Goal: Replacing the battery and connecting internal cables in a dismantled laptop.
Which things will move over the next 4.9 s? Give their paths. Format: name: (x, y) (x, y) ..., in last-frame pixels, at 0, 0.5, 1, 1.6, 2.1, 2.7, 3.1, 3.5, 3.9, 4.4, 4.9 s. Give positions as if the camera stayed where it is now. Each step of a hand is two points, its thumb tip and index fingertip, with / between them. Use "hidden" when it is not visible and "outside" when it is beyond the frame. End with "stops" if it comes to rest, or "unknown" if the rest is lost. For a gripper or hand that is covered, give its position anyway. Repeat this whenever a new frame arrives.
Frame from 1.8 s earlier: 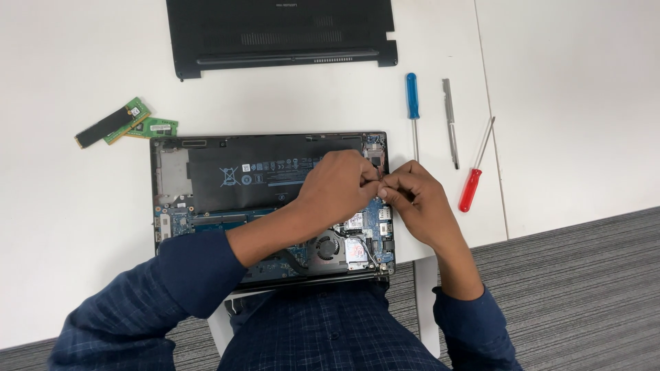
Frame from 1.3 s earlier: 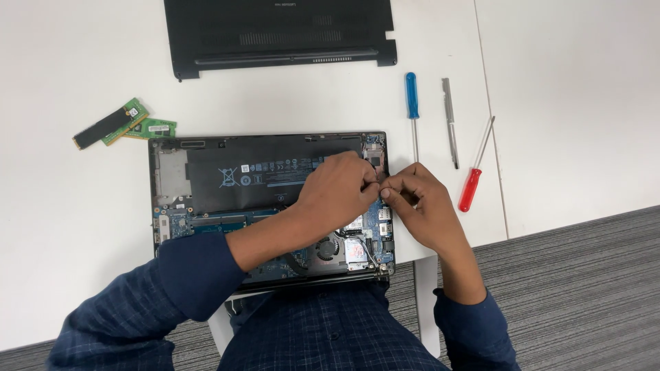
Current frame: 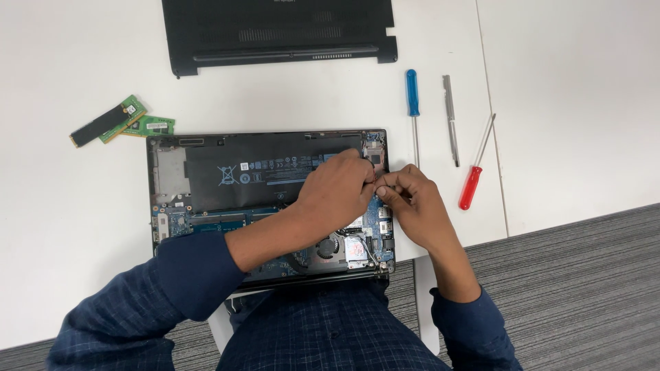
left hand: (371, 189)/(363, 191) (372, 188)/(363, 193) (373, 189)/(368, 189) (375, 193)/(365, 194) (374, 191)/(364, 191) (373, 193)/(361, 195) (371, 196)/(363, 197) (381, 173)/(377, 161) (368, 186)/(367, 186) (373, 187)/(368, 186) (371, 194)/(369, 189)
right hand: (378, 190)/(375, 188) (386, 189)/(381, 185) (382, 195)/(381, 187) (382, 191)/(381, 189) (381, 189)/(380, 188) (387, 189)/(382, 188) (390, 193)/(383, 187) (396, 200)/(383, 191) (400, 200)/(389, 191) (399, 204)/(385, 195) (396, 206)/(383, 195)

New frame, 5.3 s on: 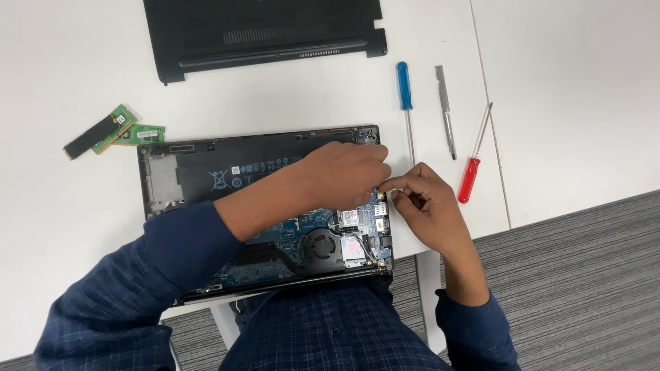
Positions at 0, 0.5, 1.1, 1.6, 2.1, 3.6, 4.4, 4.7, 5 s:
right hand: (396, 197)/(382, 188) (394, 200)/(380, 192) (393, 214)/(376, 197) (394, 219)/(377, 199) stops

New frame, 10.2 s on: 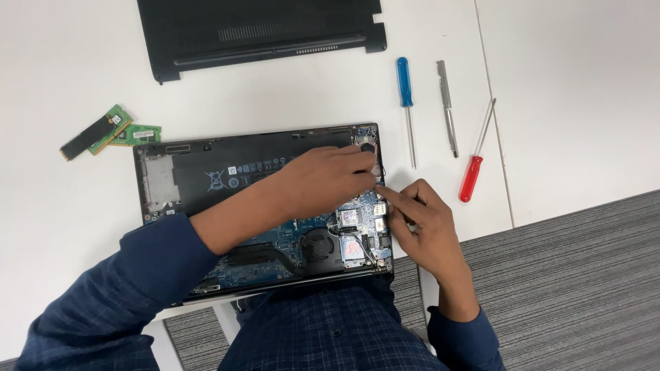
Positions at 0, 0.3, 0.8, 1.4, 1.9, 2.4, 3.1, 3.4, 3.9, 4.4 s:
opened black laptop: (262, 212) (262, 212) (262, 212) (249, 235) (253, 238) (258, 230) (280, 199) (271, 210) (261, 215) (261, 215)
black coin cell battery with wires: (367, 148) (366, 147) (365, 148) (335, 155) (335, 155) (335, 155) (335, 155) (378, 140) (386, 136) (390, 134)
left hand: (358, 190)/(364, 183) (357, 190)/(363, 189) (355, 192)/(369, 190) (273, 153)/(271, 128) (111, 156)/(97, 168) (145, 218)/(140, 256) (184, 174)/(169, 194) (155, 204)/(156, 184) (152, 212)/(145, 198) (210, 202)/(199, 189)
right hand: (393, 211)/(378, 189) (394, 214)/(377, 192) (396, 201)/(384, 186) (374, 175)/(378, 166) (358, 182)/(360, 177) (375, 176)/(368, 164) (409, 141)/(402, 124) (400, 139)/(383, 124) (398, 128)/(400, 113) (392, 138)/(394, 122)

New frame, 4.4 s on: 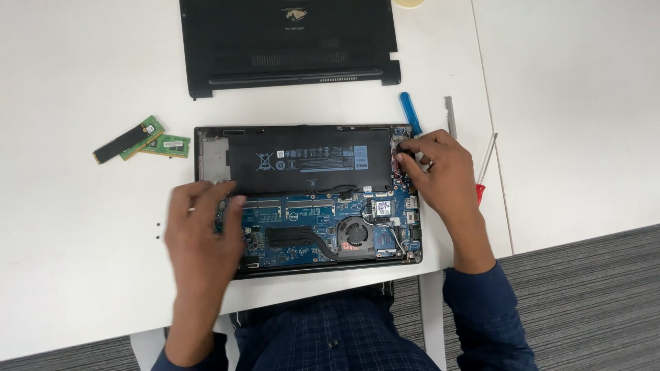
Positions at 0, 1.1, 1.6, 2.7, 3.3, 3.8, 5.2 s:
left hand: (238, 197)/(230, 184) (379, 213)/(390, 175) (381, 209)/(392, 173) (383, 210)/(393, 175) (381, 208)/(390, 174) (381, 209)/(393, 175) (386, 210)/(386, 201)
right hand: (400, 156)/(402, 143) (415, 186)/(406, 177) (410, 190)/(399, 179) (411, 189)/(400, 181) (412, 194)/(399, 182) (418, 184)/(409, 173) (420, 162)/(411, 147)

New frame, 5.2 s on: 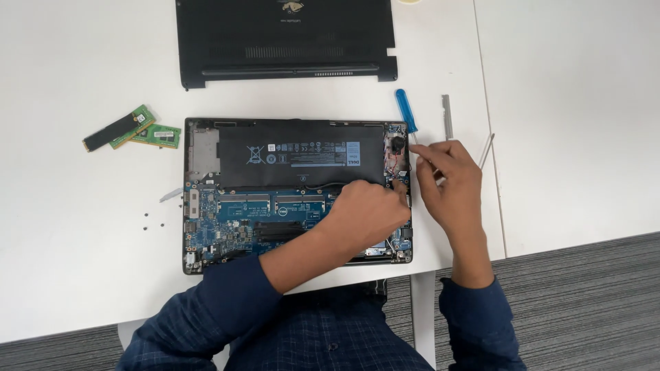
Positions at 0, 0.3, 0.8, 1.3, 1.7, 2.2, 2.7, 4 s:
left hand: (386, 207)/(386, 198) (387, 209)/(388, 195) (388, 208)/(390, 191) (387, 210)/(398, 181) (387, 210)/(398, 182) (388, 206)/(398, 181) (402, 213)/(400, 179) (238, 138)/(227, 154)
right hand: (421, 160)/(412, 145) (393, 157)/(398, 143) (391, 163)/(398, 142) (400, 156)/(398, 142) (397, 160)/(400, 138) (406, 156)/(398, 141) (412, 150)/(405, 132) (384, 134)/(394, 148)

